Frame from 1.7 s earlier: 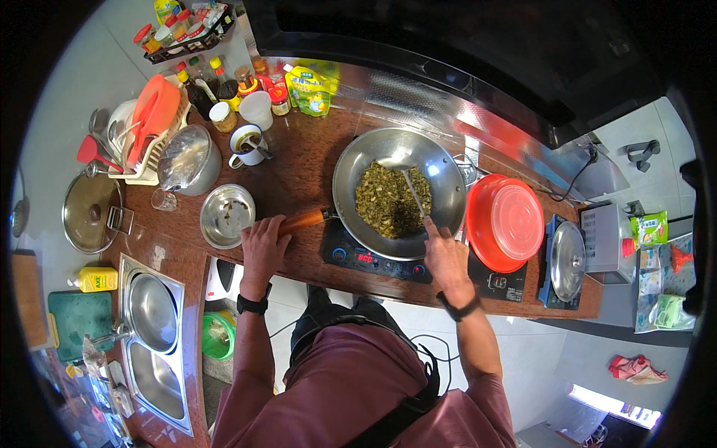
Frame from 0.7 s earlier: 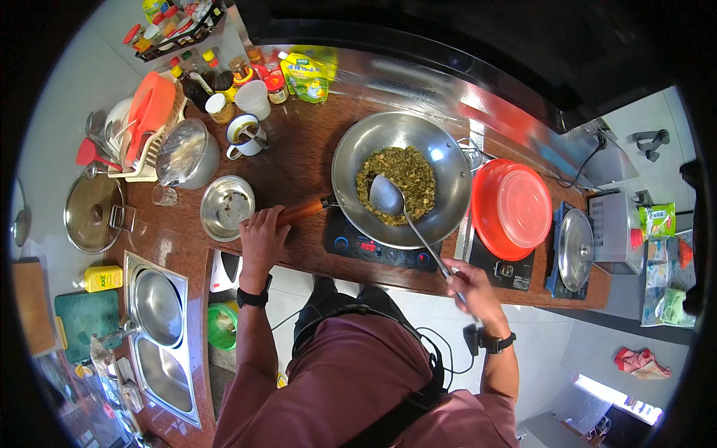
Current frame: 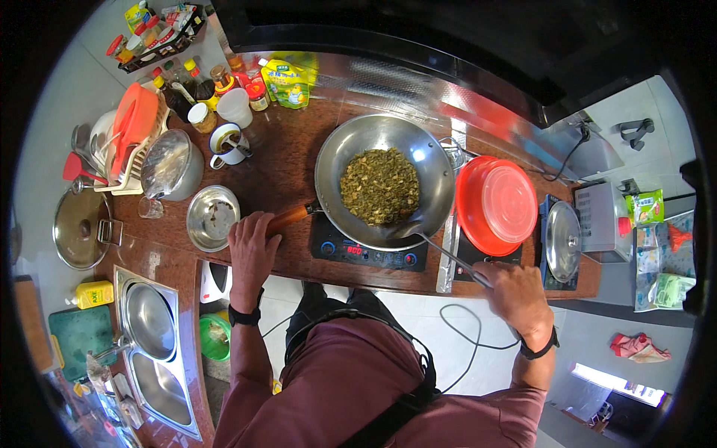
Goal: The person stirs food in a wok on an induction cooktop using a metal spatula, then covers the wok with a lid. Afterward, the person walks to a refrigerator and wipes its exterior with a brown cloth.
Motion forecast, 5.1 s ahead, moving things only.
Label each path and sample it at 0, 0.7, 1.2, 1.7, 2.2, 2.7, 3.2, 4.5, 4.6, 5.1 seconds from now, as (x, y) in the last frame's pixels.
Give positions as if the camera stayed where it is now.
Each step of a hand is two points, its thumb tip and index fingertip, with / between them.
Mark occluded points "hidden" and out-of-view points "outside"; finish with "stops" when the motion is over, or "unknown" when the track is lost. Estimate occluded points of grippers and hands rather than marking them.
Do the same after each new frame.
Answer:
metal spatula: (439, 249) (441, 164) (402, 148) (404, 179) (424, 201) (404, 227) (390, 205) (375, 278) (351, 279) (212, 294)
steel wok lid: (563, 242) (563, 242) (563, 242) (563, 242) (563, 242) (563, 242) (563, 242) (567, 240) (566, 238) (418, 199)
left hand: (275, 238)/(270, 214) (277, 242)/(270, 219) (280, 243)/(271, 222) (281, 244)/(272, 225) (319, 258)/(314, 243) (343, 268)/(345, 259) (389, 275)/(392, 268) (386, 301)/(385, 292) (369, 302)/(370, 293) (267, 328)/(272, 322)
right hand: (489, 284)/(479, 269) (485, 152)/(483, 149) (443, 133)/(444, 133) (466, 213)/(454, 189) (448, 277)/(448, 268) (407, 284)/(414, 283) (400, 293)/(413, 273) (578, 241)/(583, 234) (578, 241)/(584, 231) (448, 196)/(444, 173)

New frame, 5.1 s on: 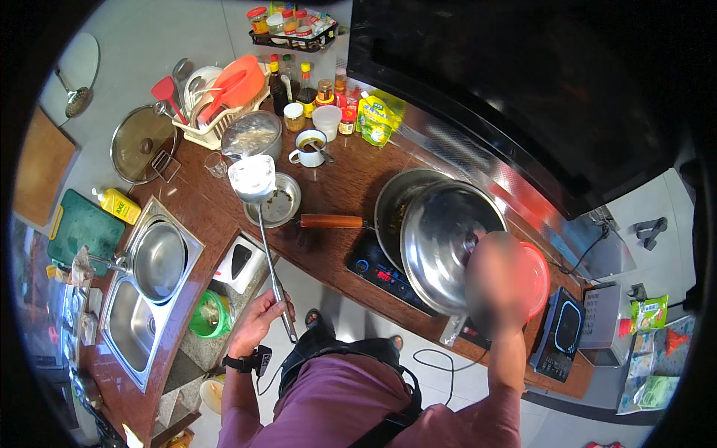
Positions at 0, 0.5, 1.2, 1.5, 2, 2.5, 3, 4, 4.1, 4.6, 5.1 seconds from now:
metal spatula: (266, 241) (264, 251) (299, 232) (309, 222) stops
steel wok lid: (454, 246) (433, 228) stops
left hand: (286, 304)/(291, 302) (290, 297)/(298, 299) (331, 268)/(335, 270) (344, 252)/(345, 256) (345, 246)/(342, 255) (342, 247)/(342, 255) (290, 310)/(290, 308) (230, 427)/(226, 424) (231, 433)/(227, 430) (217, 410)/(213, 406) (218, 354)/(215, 347)
right hand: (478, 253)/(479, 233) (452, 227)/(449, 208) (462, 238)/(465, 220) (465, 270)/(466, 256) (460, 277)/(461, 264) (446, 276)/(443, 264) (371, 296)/(363, 293) (225, 379)/(214, 379) (223, 382)/(214, 381) (292, 290)/(290, 277) (322, 270)/(326, 261)

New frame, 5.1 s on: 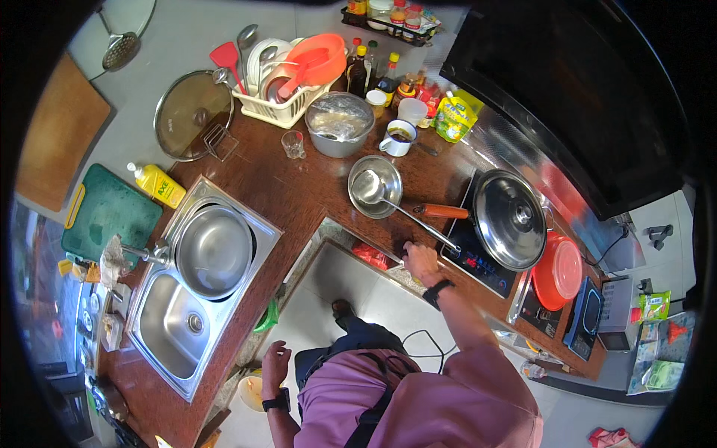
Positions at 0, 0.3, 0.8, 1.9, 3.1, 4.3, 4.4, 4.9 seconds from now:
brown cloth: (406, 237) (384, 275) (313, 323) (241, 369) outside outside stops
left hand: (288, 351)/(283, 343) (306, 322)/(301, 306) (300, 325)/(304, 319) (246, 366)/(237, 366) outside outside outside outside
right hand: (404, 258)/(407, 249) (377, 275)/(379, 268) (325, 297)/(325, 290) (254, 353)/(250, 349) outside outside stops

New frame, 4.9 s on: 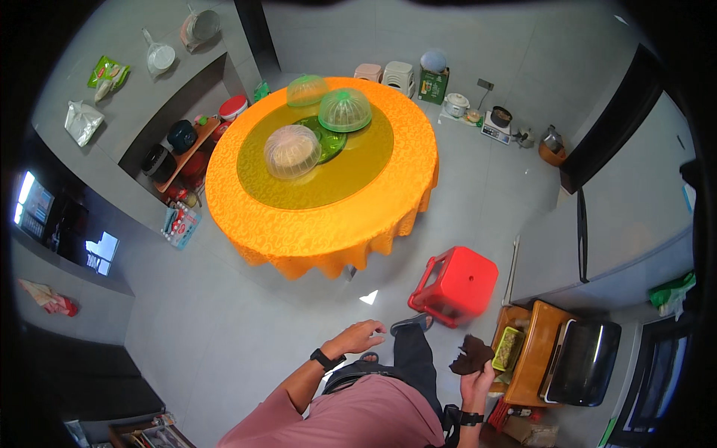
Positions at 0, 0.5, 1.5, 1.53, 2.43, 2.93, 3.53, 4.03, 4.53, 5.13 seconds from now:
brown cloth: (472, 355) (502, 311) (542, 258) (547, 259) (651, 268) (681, 255) hidden hidden hidden hidden
left hand: (383, 340)/(383, 331) (416, 293)/(415, 287) (454, 231)/(451, 231) (454, 233)/(451, 232) (524, 223)/(522, 222) (575, 200)/(577, 200) (645, 134)/(650, 130) (655, 123)/(658, 109) (649, 108)/(658, 109) (651, 117)/(661, 121)
right hand: (489, 355)/(481, 342) (514, 311)/(505, 300) (555, 264)/(548, 253) (558, 264)/(552, 253) (661, 280)/(659, 269) (687, 258)/(689, 262) unknown

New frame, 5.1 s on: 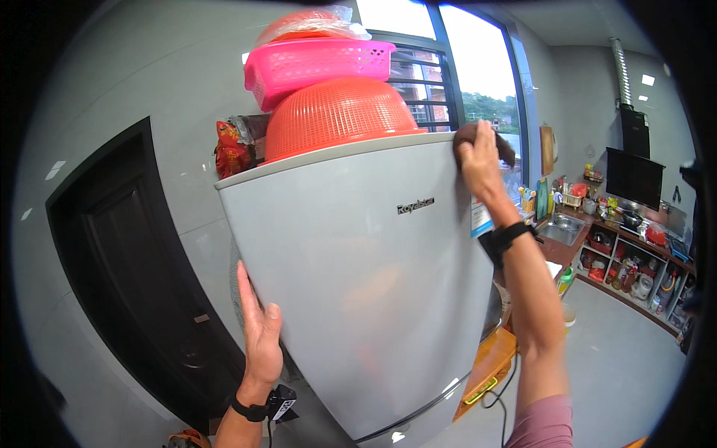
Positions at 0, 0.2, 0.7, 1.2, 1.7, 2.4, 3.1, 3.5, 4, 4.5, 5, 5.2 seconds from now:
brown cloth: (482, 147) (472, 143) (252, 180) (471, 142) (340, 166) (362, 182) (431, 167) (232, 211) (307, 250) (343, 257) (308, 286) (384, 252)
left hand: (274, 304)/(243, 263) (289, 308)/(241, 266) (279, 310)/(240, 270) (299, 316)/(244, 269) (313, 315)/(260, 269) (275, 316)/(240, 272) (283, 324)/(246, 271) (274, 315)/(232, 274) (299, 344)/(272, 303) (320, 354)/(302, 318) (324, 356)/(299, 329) (317, 363)/(293, 338)
right hand: (463, 140)/(481, 119) (454, 143)/(457, 130) (295, 163)/(284, 160) (440, 115)/(459, 147) (326, 133)/(343, 150) (401, 187)/(380, 134) (409, 184)/(411, 146) (274, 201)/(230, 155) (347, 258)/(319, 232) (375, 268)/(366, 261) (333, 311)/(336, 305) (400, 281)/(398, 271)

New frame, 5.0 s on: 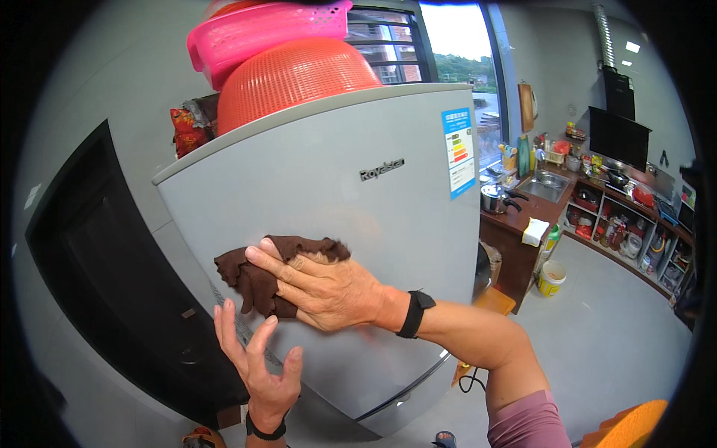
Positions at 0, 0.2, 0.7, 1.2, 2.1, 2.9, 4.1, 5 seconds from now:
brown cloth: (274, 272) (355, 224) (381, 196) (250, 298) (232, 214) (182, 229) (478, 256) (469, 278)
left hand: (300, 347)/(270, 321) (294, 355)/(266, 332) (303, 365)/(283, 344) (288, 363)/(265, 342) (287, 363)/(265, 346) (278, 376)/(256, 359) (287, 359)/(244, 323) (291, 355)/(249, 323)
right hand: (305, 296)/(307, 289) (376, 254)/(373, 243) (369, 223)/(380, 173) (275, 320)/(242, 303) (306, 184)/(245, 153) (199, 279)/(164, 222) (480, 245)/(492, 245) (466, 280)/(479, 260)

